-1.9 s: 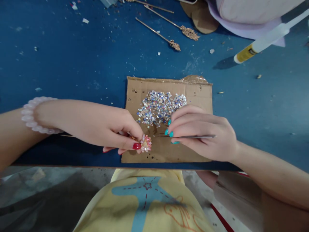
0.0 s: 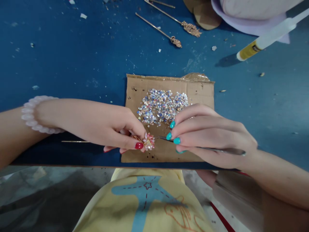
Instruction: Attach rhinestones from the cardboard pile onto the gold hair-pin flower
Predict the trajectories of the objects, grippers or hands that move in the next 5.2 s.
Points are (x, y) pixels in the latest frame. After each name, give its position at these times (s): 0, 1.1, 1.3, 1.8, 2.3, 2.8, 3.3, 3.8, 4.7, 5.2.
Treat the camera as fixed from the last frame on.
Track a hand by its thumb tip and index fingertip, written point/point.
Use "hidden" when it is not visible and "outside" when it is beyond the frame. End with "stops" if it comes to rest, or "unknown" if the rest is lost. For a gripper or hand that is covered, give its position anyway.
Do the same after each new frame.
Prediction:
gold hair pin with pink flower: (148, 142) (146, 142) (146, 142) (145, 144) (143, 146) (144, 146) (144, 146) (143, 146) (140, 145) (140, 145)
metal tweezers: (202, 147) (189, 151) (187, 152) (186, 141) (188, 127) (187, 130) (193, 115) (214, 102) (214, 108) (209, 107)
left hand: (138, 145)/(122, 150) (136, 144)/(119, 154) (139, 143)/(118, 151) (135, 145)/(119, 152) (131, 152)/(120, 161) (135, 152)/(121, 159) (135, 153)/(121, 162) (136, 147)/(121, 159) (135, 146)/(123, 158) (134, 146)/(126, 159)
right hand: (176, 146)/(177, 152) (171, 155)/(174, 157) (169, 158)/(172, 159) (169, 142)/(172, 147) (170, 128)/(170, 134) (169, 129)/(168, 135) (178, 114)/(175, 120) (194, 104)/(194, 108) (194, 110)/(193, 116) (193, 107)/(191, 115)

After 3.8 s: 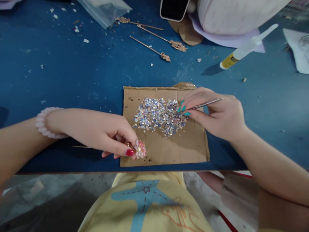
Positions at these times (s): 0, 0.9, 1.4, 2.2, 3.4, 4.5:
metal tweezers: (199, 106) (200, 111) (196, 111) (203, 110) (208, 116) (204, 120)
right hand: (183, 109)/(183, 112) (184, 114)/(183, 120) (183, 112)/(181, 119) (188, 111)/(188, 119) (194, 118)/(195, 127) (189, 122)/(190, 129)

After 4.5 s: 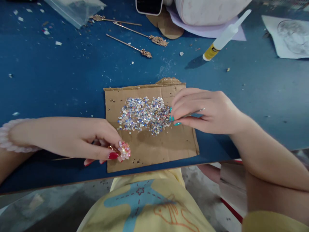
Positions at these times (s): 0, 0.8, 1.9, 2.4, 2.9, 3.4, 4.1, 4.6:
metal tweezers: (187, 115) (190, 104) (188, 102) (184, 105) (188, 100) (190, 98) (187, 95) (186, 97)
left hand: (118, 153)/(108, 166) (117, 154)/(112, 167) (117, 154)/(114, 166) stops
right hand: (174, 118)/(174, 125) (175, 107)/(175, 114) (173, 103)/(173, 111) (169, 108)/(169, 113) (174, 102)/(174, 109) (176, 101)/(176, 108) (172, 97)/(172, 103) (172, 99)/(172, 106)

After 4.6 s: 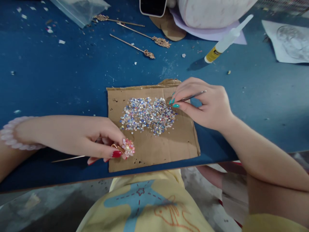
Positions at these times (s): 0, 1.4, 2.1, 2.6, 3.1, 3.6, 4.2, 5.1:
gold hair pin with pink flower: (127, 148) (128, 148) (128, 147) (129, 146) (130, 146) (130, 145) (131, 145) (120, 126)
metal tweezers: (187, 98) (194, 97) (193, 98) (182, 94) (180, 94) (177, 95) (180, 94) (180, 101)
left hand: (118, 154)/(116, 164) (117, 154)/(116, 163) (120, 153)/(116, 163) (123, 151)/(110, 162) (122, 151)/(110, 161) (122, 153)/(111, 162) (125, 149)/(111, 160) (108, 140)/(121, 132)
right hand: (173, 100)/(173, 107) (182, 99)/(179, 106) (180, 101)/(180, 107) (171, 98)/(168, 100) (170, 95)/(167, 99) (167, 96)/(163, 101) (170, 95)/(167, 99) (168, 103)/(166, 106)

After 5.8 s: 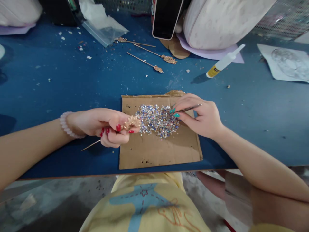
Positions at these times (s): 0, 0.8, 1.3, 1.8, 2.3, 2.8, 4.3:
gold hair pin with pink flower: (130, 123) (132, 122) (133, 121) (136, 121) (144, 125) (145, 128) (147, 130)
metal tweezers: (185, 110) (186, 110) (186, 110) (185, 107) (185, 107) (179, 106) (177, 106)
left hand: (120, 133)/(126, 133) (130, 130)/(128, 131) (133, 129)/(127, 132) (136, 125)/(133, 130) (142, 129)/(142, 136) (143, 134)/(147, 136) (144, 139)/(148, 139)
right hand: (175, 111)/(173, 113) (175, 112)/(172, 114) (174, 112)/(172, 115) (175, 108)/(172, 111) (175, 108)/(172, 113) (172, 106)/(168, 111) (168, 107)/(163, 112)

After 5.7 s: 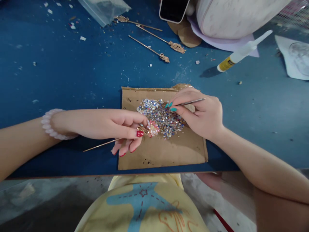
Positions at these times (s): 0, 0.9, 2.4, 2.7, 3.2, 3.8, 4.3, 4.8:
metal tweezers: (184, 104) (184, 104) (184, 104) (184, 104) (185, 104) (205, 117) (201, 126) (196, 115)
left hand: (147, 141)/(157, 139) (145, 140)/(157, 137) (146, 141)/(159, 138) (147, 140)/(151, 141) (147, 140)/(150, 140) (147, 140)/(153, 136) (149, 142)/(153, 142) (145, 144)/(152, 142)
right hand: (171, 103)/(168, 110) (171, 103)/(169, 109) (172, 104)/(169, 109) (172, 104)/(169, 110) (173, 104)/(170, 110) (185, 117)/(183, 124) (178, 123)/(177, 139) (178, 114)/(177, 123)

